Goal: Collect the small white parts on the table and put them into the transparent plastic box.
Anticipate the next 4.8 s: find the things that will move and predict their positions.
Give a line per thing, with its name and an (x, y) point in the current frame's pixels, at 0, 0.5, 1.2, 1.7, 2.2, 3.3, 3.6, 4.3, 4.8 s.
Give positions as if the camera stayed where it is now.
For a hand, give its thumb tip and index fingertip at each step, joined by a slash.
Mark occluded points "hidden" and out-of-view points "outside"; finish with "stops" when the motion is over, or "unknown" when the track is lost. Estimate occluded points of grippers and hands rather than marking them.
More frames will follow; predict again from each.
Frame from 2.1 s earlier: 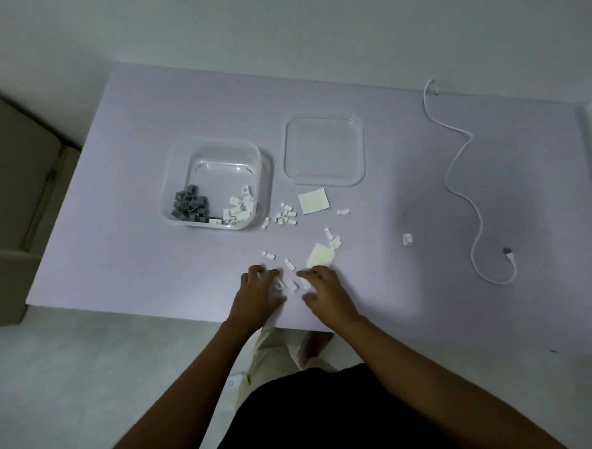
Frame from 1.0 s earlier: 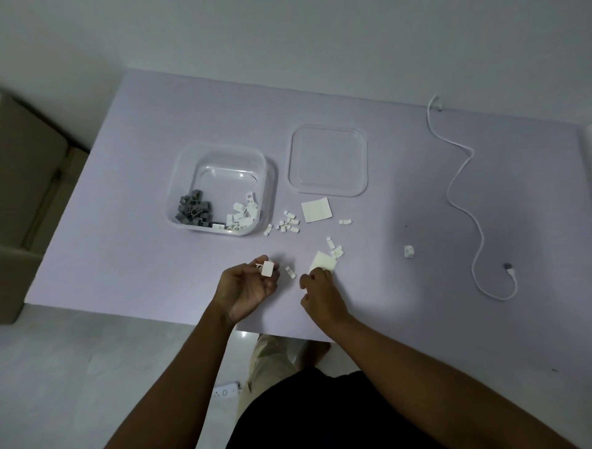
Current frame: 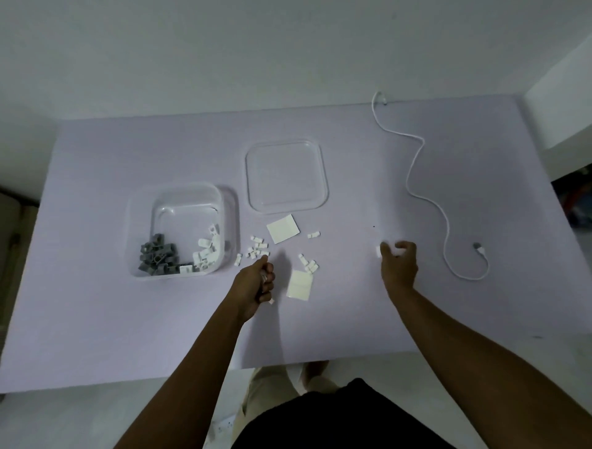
bunch of white square clips: (216, 269) (199, 244) (206, 250) stops
handful of small white parts: (258, 247) (258, 247) (258, 247) (258, 247) hidden (272, 267) (279, 263) (286, 247) (330, 258)
left hand: (266, 258)/(270, 271) (194, 229)/(200, 242) (187, 242)/(199, 238) (197, 232)/(196, 239) (184, 233)/(197, 222) (253, 284)/(244, 255) (248, 269)/(251, 261) (247, 260)/(251, 254) (258, 256)/(262, 251)
right hand: (383, 246)/(390, 251) (309, 233)/(310, 237) (212, 230)/(210, 235) (200, 258)/(199, 254) (242, 240)/(236, 237) (278, 267)/(274, 262) (286, 263)/(284, 253) (284, 254)/(284, 248) (325, 243)/(324, 247)

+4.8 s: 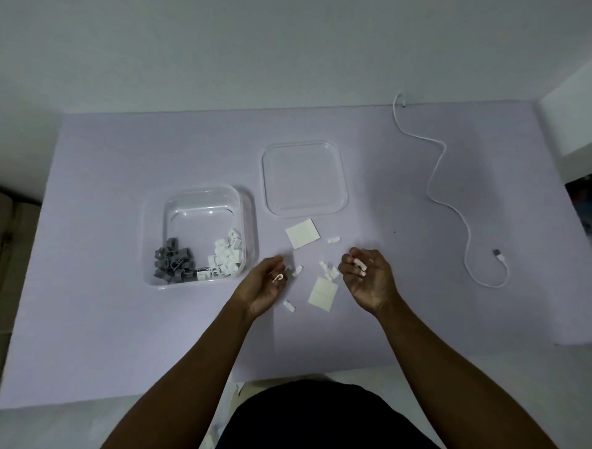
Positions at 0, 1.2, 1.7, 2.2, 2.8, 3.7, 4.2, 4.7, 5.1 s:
handful of small white parts: (278, 277) hidden hidden (299, 258) (273, 256) hidden hidden (271, 305) (275, 302)
handful of small white parts: (360, 267) hidden (339, 268) (337, 266) (358, 255) (346, 257) (316, 276) (286, 305) (323, 291)
left hand: (283, 263)/(288, 259) (289, 256)/(285, 262) (302, 266)/(293, 262) (300, 257)/(305, 263) (285, 239)/(277, 255) (274, 258)/(269, 283) (276, 302)/(269, 286) (267, 311)/(267, 304) (273, 299)/(272, 290)
right hand: (356, 251)/(354, 255) (331, 279)/(332, 266) (331, 273)/(337, 267) (336, 267)/(339, 266) (357, 250)/(354, 253) (333, 257)/(329, 260) (301, 284)/(303, 281) (284, 307)/(287, 302) (314, 285)/(318, 288)

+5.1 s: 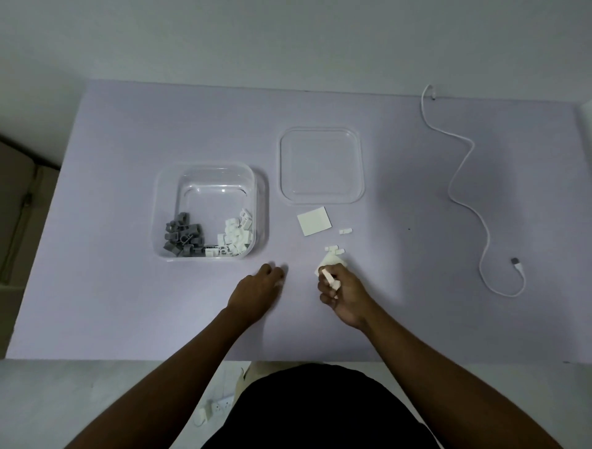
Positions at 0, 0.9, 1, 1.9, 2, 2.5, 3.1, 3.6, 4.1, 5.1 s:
transparent plastic box: (206, 211) (206, 211) (206, 211) (206, 211) (206, 211) (206, 211) (206, 211) (206, 211) (190, 204) (207, 211)
handful of small white parts: (280, 286) (290, 281) (292, 281) (315, 258) (318, 254) (330, 242) hidden hidden (189, 201) (189, 201)
handful of small white parts: (330, 280) (348, 233) (346, 232) (363, 256) (360, 258) (365, 253) (290, 189) (230, 207) (227, 209) (190, 193)
left hand: (279, 283)/(279, 274) (294, 274)/(285, 279) (298, 269)/(290, 276) (329, 247)/(324, 243) (329, 248)/(326, 242) (333, 242)/(324, 247) (194, 206)/(185, 219) (200, 229)/(193, 216) (157, 169)/(157, 162) (148, 169)/(144, 167)
right hand: (322, 273)/(325, 277) (352, 236)/(354, 230) (349, 235)/(351, 233) (347, 254)/(348, 246) (344, 256)/(345, 245) (350, 248)/(349, 249) (283, 170)/(278, 179) (213, 186)/(207, 192) (210, 193)/(206, 196) (198, 180)/(192, 181)

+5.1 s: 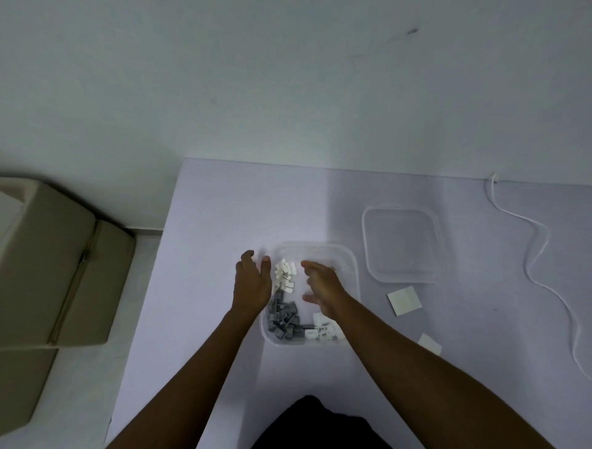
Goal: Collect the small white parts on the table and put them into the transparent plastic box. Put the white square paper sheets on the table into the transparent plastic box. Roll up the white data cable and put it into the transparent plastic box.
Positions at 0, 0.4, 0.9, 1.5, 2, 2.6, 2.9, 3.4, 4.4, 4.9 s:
transparent plastic box: (309, 293) (309, 293) (309, 293) (309, 293) (309, 293) (309, 293) (309, 293) (309, 293) (488, 347) outside
white square paper sheet: (404, 301) (404, 301) (403, 298) (408, 290) (309, 271) (306, 276) (309, 271) (311, 275) (403, 302) (403, 302)
white square paper sheet: (429, 344) (422, 346) (414, 347) (433, 334) (342, 266) (325, 274) (325, 273) (422, 304) stops
left hand: (269, 256)/(257, 250) (373, 277)/(367, 264) (416, 315)/(405, 290) (420, 290)/(414, 297) (311, 272)/(309, 275) (296, 275)/(299, 282) (304, 275)/(301, 264) (308, 271)/(307, 260) (408, 318)/(406, 296) (443, 330)/(428, 297)
right hand: (309, 265)/(301, 263) (415, 320)/(420, 310) (424, 362)/(437, 333) (453, 337)/(452, 343) (360, 277)/(364, 281) (345, 276)/(337, 271) (350, 273)/(338, 258) (357, 286)/(354, 262) (489, 352)/(495, 363) (571, 358)/(566, 347)

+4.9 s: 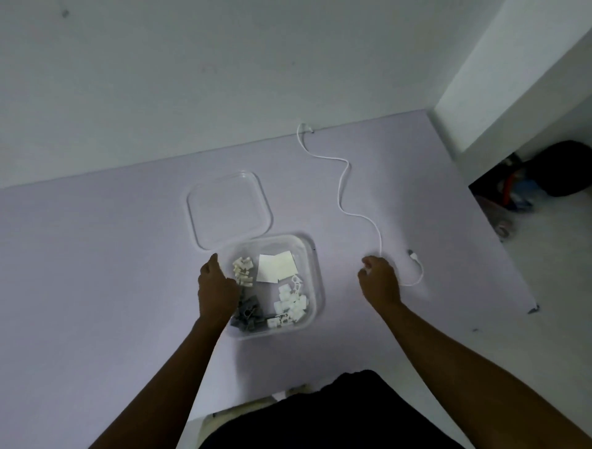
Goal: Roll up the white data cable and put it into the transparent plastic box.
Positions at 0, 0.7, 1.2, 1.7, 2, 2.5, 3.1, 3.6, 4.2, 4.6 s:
white data cable: (340, 207) (342, 207) (345, 199) (386, 119) (386, 74) (427, 13) (391, 53) (416, 66) (397, 67) (468, 59)
left hand: (228, 284)/(215, 258) (305, 264)/(306, 245) (348, 197)/(353, 205) (419, 127)/(395, 161) (483, 38)/(455, 81) (473, 5)/(430, 70) outside/(417, 19) (456, 50)/(411, 97) (410, 20)/(395, 72) (446, 136)/(417, 159)
right hand: (363, 272)/(363, 264) (372, 281)/(371, 277) (382, 203)/(381, 225) outside outside/(471, 19) outside outside/(500, 27) outside/(449, 51) outside/(517, 19) outside/(500, 38)

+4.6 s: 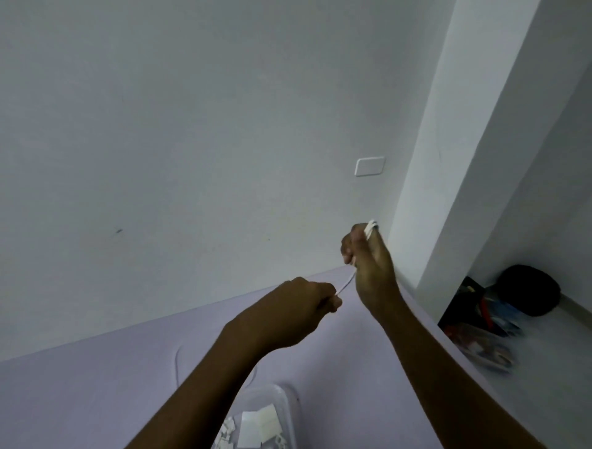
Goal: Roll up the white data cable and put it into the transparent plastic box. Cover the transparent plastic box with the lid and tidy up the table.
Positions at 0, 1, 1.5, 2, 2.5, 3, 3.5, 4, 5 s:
transparent plastic lid: (199, 363) (199, 363) (199, 363) (199, 363) (199, 363) (199, 363) (199, 363) (199, 363) (176, 325)
white data cable: (364, 243) (341, 283) (329, 279) (324, 309) (293, 360) (250, 440) outside stops
left hand: (338, 298)/(331, 311) (318, 272)/(336, 271) (321, 278)/(329, 280) (306, 302)/(317, 314) (288, 354)/(284, 354) (237, 431)/(234, 431) (239, 440)/(232, 436) (186, 380)/(179, 378) (163, 337)/(186, 342)
right hand: (361, 229)/(353, 246) (354, 264)/(368, 282) (340, 260)/(355, 280) (333, 278)/(336, 313) (300, 334)/(295, 358) (257, 427)/(257, 429) (253, 440)/(259, 447) (248, 355)/(249, 359) (270, 329)/(269, 321)

